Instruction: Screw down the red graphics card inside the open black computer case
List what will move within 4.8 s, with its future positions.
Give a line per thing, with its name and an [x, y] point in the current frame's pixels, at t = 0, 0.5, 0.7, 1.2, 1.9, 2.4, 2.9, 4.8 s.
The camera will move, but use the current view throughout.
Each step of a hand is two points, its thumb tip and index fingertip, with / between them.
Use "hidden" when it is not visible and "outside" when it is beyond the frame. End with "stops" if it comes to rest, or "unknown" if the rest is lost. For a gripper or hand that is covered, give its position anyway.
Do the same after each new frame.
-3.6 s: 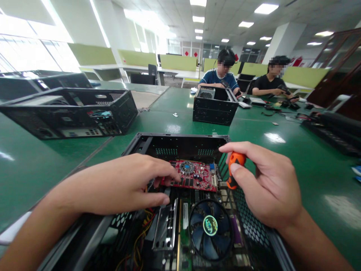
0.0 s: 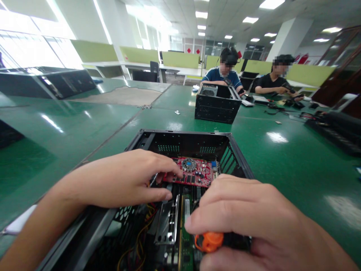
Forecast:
orange and black screwdriver: [208, 242] [213, 175] [210, 177] [210, 190] [212, 178] [243, 177] [238, 177] hidden
right hand: [190, 257]/[181, 249] [222, 175]/[197, 167] [221, 177]/[196, 170] [207, 184]/[196, 190] [221, 174]/[196, 169] [248, 173]/[231, 174] [241, 173]/[222, 177] unknown

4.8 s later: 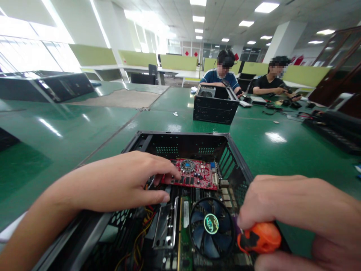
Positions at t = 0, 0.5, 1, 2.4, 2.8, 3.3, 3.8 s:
orange and black screwdriver: hidden hidden [202, 244] [208, 179] [208, 183] [241, 168] [241, 177]

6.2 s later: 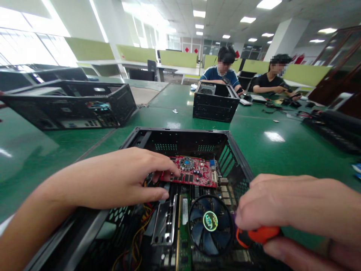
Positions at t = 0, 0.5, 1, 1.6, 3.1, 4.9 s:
orange and black screwdriver: hidden [207, 236] [208, 253] [212, 173] [249, 170] hidden

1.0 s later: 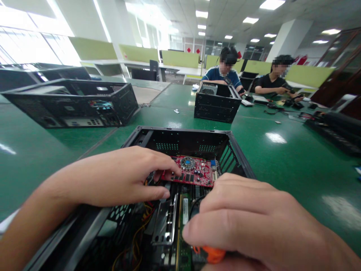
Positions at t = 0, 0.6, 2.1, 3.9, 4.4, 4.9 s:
orange and black screwdriver: [210, 252] [214, 172] [251, 171] hidden hidden [209, 216]
right hand: outside/[189, 260] [218, 171]/[194, 169] [252, 176]/[227, 159] unknown

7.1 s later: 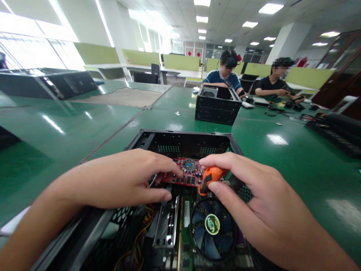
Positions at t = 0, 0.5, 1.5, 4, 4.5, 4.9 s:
orange and black screwdriver: [210, 179] [222, 171] [239, 171] [211, 236] [212, 247] [210, 206]
right hand: [215, 179]/[195, 178] [229, 168]/[205, 155] [238, 166]/[223, 166] [208, 242]/[184, 232] outside/[189, 259] [214, 200]/[185, 192]

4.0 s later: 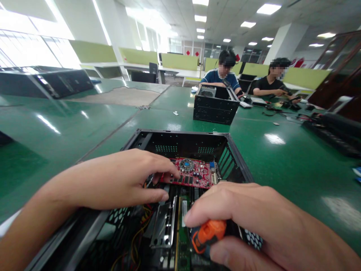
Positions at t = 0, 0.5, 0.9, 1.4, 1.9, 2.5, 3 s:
orange and black screwdriver: [206, 236] [206, 247] [205, 206] [208, 184] [207, 185] [220, 173] [241, 171]
right hand: [203, 242]/[179, 233] outside/[184, 259] [210, 200]/[181, 193] [215, 186]/[194, 187] [212, 184]/[192, 186] [227, 167]/[200, 160] [249, 165]/[224, 162]

